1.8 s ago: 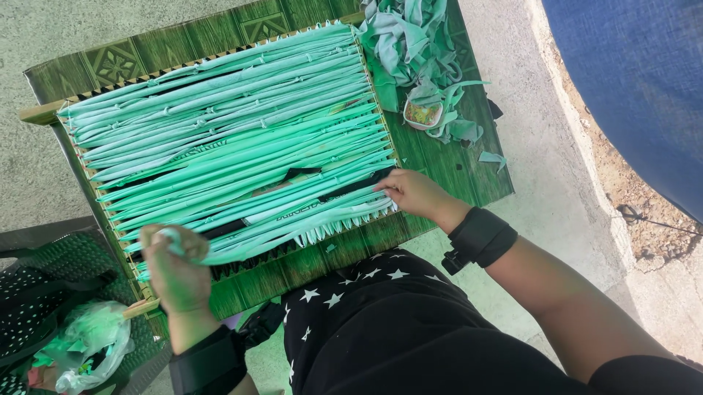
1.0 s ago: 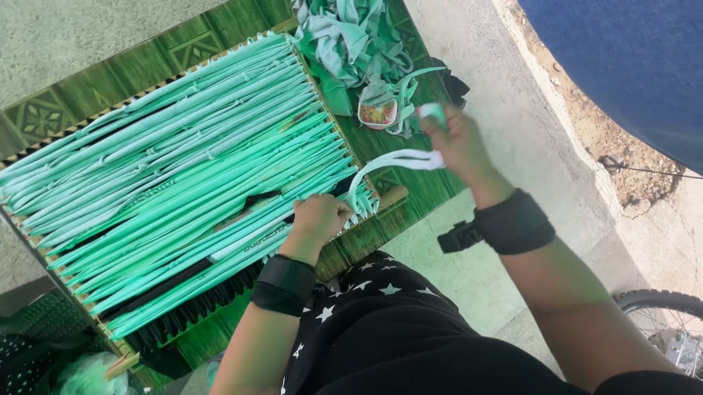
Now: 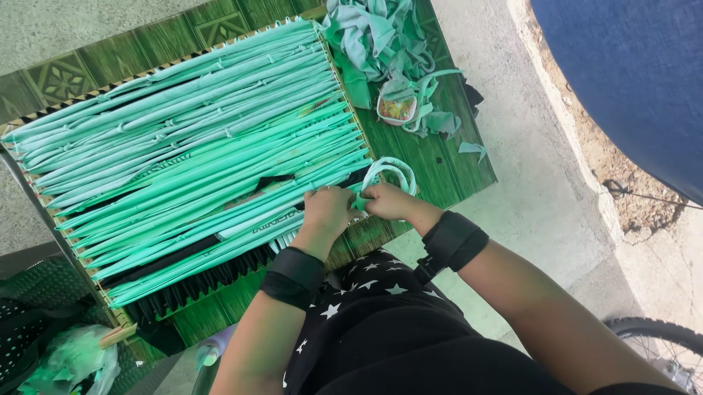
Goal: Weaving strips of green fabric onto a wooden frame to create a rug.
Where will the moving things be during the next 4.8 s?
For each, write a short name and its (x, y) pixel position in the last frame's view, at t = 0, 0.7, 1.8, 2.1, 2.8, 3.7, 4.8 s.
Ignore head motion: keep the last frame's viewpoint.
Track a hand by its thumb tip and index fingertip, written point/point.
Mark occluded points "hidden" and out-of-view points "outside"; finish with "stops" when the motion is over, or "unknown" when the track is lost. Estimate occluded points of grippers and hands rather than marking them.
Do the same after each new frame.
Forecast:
long pale green fabric strip: (384, 173) (197, 254) (203, 262) (211, 259) (437, 145) (377, 183) (198, 282)
left hand: (360, 219)/(348, 207) (71, 280)/(69, 298) (54, 278)/(58, 296) (83, 263)/(89, 277) (352, 199)/(354, 198) (350, 208)/(350, 195) (88, 316)/(74, 322)
right hand: (365, 205)/(359, 200) (378, 193)/(371, 194) (373, 190)/(374, 187) (377, 197)/(373, 195) (480, 79)/(484, 78) (362, 207)/(361, 202) (370, 200)/(359, 200)

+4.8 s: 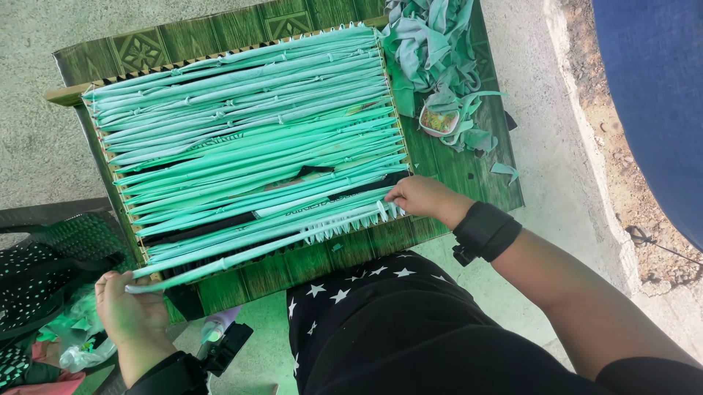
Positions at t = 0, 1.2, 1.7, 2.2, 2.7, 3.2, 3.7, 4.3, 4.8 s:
long pale green fabric strip: (225, 259) (333, 201) (423, 178) (402, 195) (403, 195) (398, 201) (282, 199) (257, 204) (257, 204)
left hand: (125, 274)/(113, 277) (338, 201)/(331, 184) (369, 206)/(370, 204) (368, 202)/(368, 200) (373, 211)/(365, 204) (377, 214)/(376, 203) (214, 198)/(210, 192) (345, 216)/(344, 211) (336, 216)/(337, 212)
right hand: (398, 207)/(387, 205) (323, 212)/(300, 153) (429, 147)/(428, 132) (393, 205)/(387, 198) (389, 204)/(384, 195) (384, 207)/(378, 199) (376, 194)/(370, 192) (383, 201)/(373, 195) (374, 208)/(376, 203)

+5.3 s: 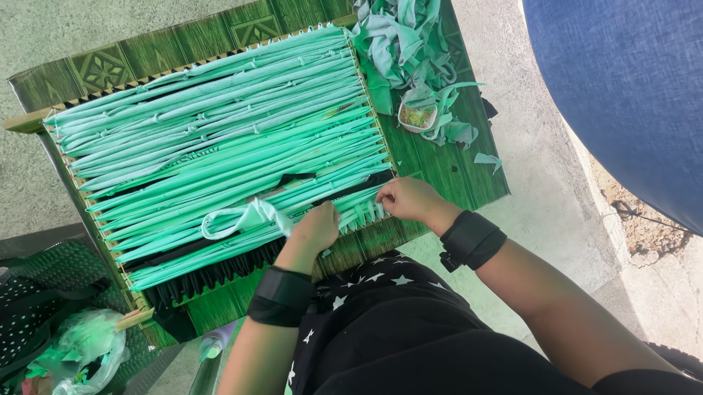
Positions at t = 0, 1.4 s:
left hand: (339, 214)/(331, 216) (313, 228)/(314, 218)
right hand: (384, 200)/(381, 200) (365, 202)/(356, 198)

